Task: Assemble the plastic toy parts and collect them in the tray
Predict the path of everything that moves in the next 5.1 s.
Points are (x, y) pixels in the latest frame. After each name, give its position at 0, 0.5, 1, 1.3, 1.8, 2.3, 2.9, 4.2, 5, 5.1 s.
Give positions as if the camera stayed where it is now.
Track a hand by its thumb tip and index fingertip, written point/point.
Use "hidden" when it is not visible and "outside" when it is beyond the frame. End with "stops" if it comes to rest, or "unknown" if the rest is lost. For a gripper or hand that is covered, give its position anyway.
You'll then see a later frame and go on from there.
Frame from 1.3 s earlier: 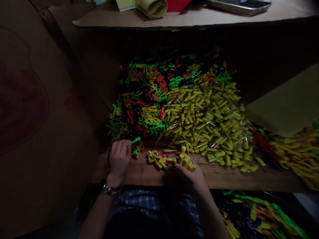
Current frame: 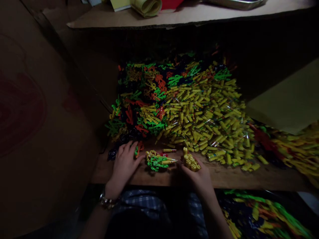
handful of yellow plastic tubes: (191, 162) (178, 169) (178, 171) (179, 173) (188, 158) (180, 155) (171, 152) (182, 157) (180, 163) (180, 162)
green plastic figure: (137, 151) (149, 150) (159, 156) (162, 158) (161, 154) stops
orange plastic figure: (141, 146) (141, 146) (141, 146) (141, 146) (141, 146) (145, 144) (152, 141) (156, 159) (163, 160) (163, 160)
dark blue plastic figure: (112, 154) (112, 154) (112, 154) (112, 154) (112, 154) (112, 154) (112, 154) (112, 154) (144, 154) (151, 155)
left hand: (142, 155)/(140, 144) (152, 152)/(149, 145) (161, 159)/(160, 154) (161, 161)/(162, 157) (152, 152)/(152, 146) (157, 144)/(156, 141) (155, 142)/(156, 137) (156, 162)/(158, 156) (141, 149)/(142, 149) (154, 154)/(152, 152)
right hand: (179, 163)/(183, 157) (172, 173)/(171, 161) (174, 177)/(169, 165) (177, 180)/(171, 171) (182, 163)/(180, 155) (174, 151)/(169, 149) (180, 156)/(172, 148) (177, 165)/(177, 156) (167, 163)/(171, 155) (168, 161)/(172, 155)

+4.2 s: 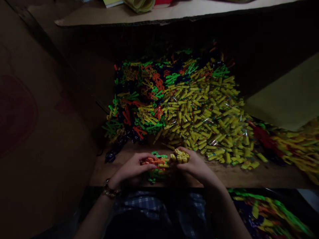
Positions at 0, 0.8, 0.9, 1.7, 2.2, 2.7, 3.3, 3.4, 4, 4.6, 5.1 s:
handful of yellow plastic tubes: (180, 157) (178, 164) (178, 163) (180, 161) (189, 161) (187, 161) (177, 165) (178, 166) (180, 168) (179, 164) (177, 165)
orange plastic figure: (152, 161) (155, 168) stops
dark blue plastic figure: (111, 155) (140, 156) (148, 157) (156, 167) (162, 180) stops
dark blue plastic figure: hidden hidden hidden hidden (130, 135) (132, 155) (146, 153) (147, 154) (150, 159) (142, 160) (142, 160)
dark blue plastic figure: hidden hidden hidden hidden hidden hidden hidden hidden (135, 144) (134, 147) (152, 158)
left hand: (154, 163)/(156, 157) (138, 151)/(139, 150) (151, 155)/(150, 152) (153, 166)/(158, 162) (129, 139)/(130, 135) (133, 156)/(129, 148) (150, 153)/(143, 148) (152, 154)/(146, 147) (151, 159)/(152, 150) (140, 145)/(138, 142) (154, 161)/(158, 154)
right hand: (175, 165)/(175, 156) (165, 164)/(169, 156) (166, 162)/(169, 155) (169, 166)/(172, 161) (180, 161)/(180, 154) (174, 160)/(176, 154) (166, 163)/(168, 158) (168, 164)/(169, 158) (171, 166)/(169, 161) (168, 164)/(169, 160) (168, 165)/(168, 164)

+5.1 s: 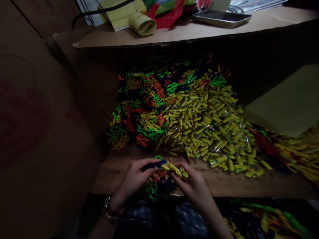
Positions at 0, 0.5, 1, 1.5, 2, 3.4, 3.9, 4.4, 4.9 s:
handful of yellow plastic tubes: (179, 172) (194, 164) (183, 169) (176, 173) (180, 168) (186, 168) (181, 170) stops
dark blue plastic figure: (155, 165) (148, 158) (148, 158) hidden hidden hidden hidden hidden hidden
orange plastic figure: (142, 141) (142, 141) (143, 144) (155, 158) (160, 163) (158, 169) stops
dark blue plastic figure: hidden hidden hidden hidden hidden (160, 153) (159, 160) (156, 161) (154, 164)
left hand: (157, 168)/(160, 161) (142, 145)/(143, 138) (142, 148)/(144, 144) (159, 162)/(160, 154) (161, 168)/(167, 160) (162, 154)/(158, 149) (161, 163)/(160, 158) (159, 163)/(158, 158) (156, 166)/(156, 161)
right hand: (171, 172)/(170, 171) (183, 164)/(185, 162) (170, 166)/(170, 162) (170, 167)/(167, 161) (171, 165)/(169, 165) (173, 163)/(175, 161) (169, 170)/(173, 170) (166, 169)/(170, 169) (166, 171)/(176, 172)

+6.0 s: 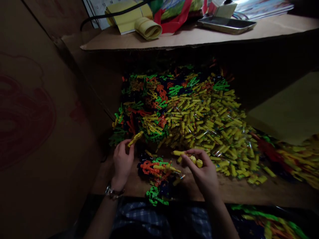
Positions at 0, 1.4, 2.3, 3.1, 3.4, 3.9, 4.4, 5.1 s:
handful of yellow plastic tubes: (194, 160) (181, 175) hidden (177, 170) (179, 175) (181, 172) (181, 174) (182, 176)
yellow plastic figure: (135, 139) (155, 154) (153, 165) hidden hidden hidden hidden hidden
yellow plastic figure: hidden (131, 150) (130, 149) (153, 155) (155, 161) (157, 171) (158, 169) hidden
left hand: (132, 145)/(130, 141) (156, 156)/(153, 150) (132, 150)/(129, 148) (156, 160)/(155, 153) (156, 165)/(156, 158) (149, 169)/(151, 162) (134, 144)/(133, 140) (154, 156)/(149, 150)
right hand: (185, 154)/(187, 151) (171, 169)/(168, 162) (159, 151)/(158, 152) (167, 164)/(164, 160) (169, 170)/(165, 166) (171, 172)/(170, 171) unknown

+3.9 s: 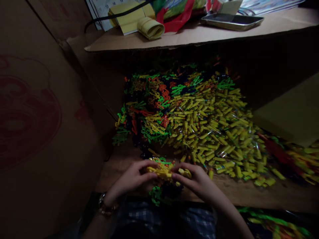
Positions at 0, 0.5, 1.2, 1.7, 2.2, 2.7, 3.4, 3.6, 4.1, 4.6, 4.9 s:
green plastic figure: (121, 136) (121, 136) (121, 136) (121, 136) (121, 136) (121, 136) (150, 148) (152, 149) (161, 152) (162, 157) (159, 158)
left hand: (152, 169)/(154, 162) (137, 143)/(135, 140) (157, 156)/(152, 150) (160, 161)/(156, 156) (149, 156)/(145, 151) (127, 151)/(127, 149) (152, 148)/(146, 142) (161, 151)/(153, 146) (159, 153)/(160, 149) (161, 155)/(159, 158) (147, 150)/(146, 145)

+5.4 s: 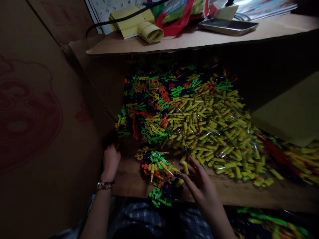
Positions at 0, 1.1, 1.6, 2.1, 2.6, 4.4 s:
green plastic figure: (158, 159) (158, 159) (158, 159) (158, 159) (163, 168) hidden
yellow plastic figure: (117, 146) (164, 166) (162, 168) (162, 168) (170, 180) hidden
left hand: (117, 151)/(119, 146) (161, 169)/(157, 161) (154, 160)/(152, 152) (160, 170)/(154, 149) (169, 202)/(167, 167) outside
right hand: (184, 174)/(189, 157) (176, 175)/(175, 171) (175, 175)/(175, 175) (164, 206)/(163, 192) (168, 196)/(163, 189) outside

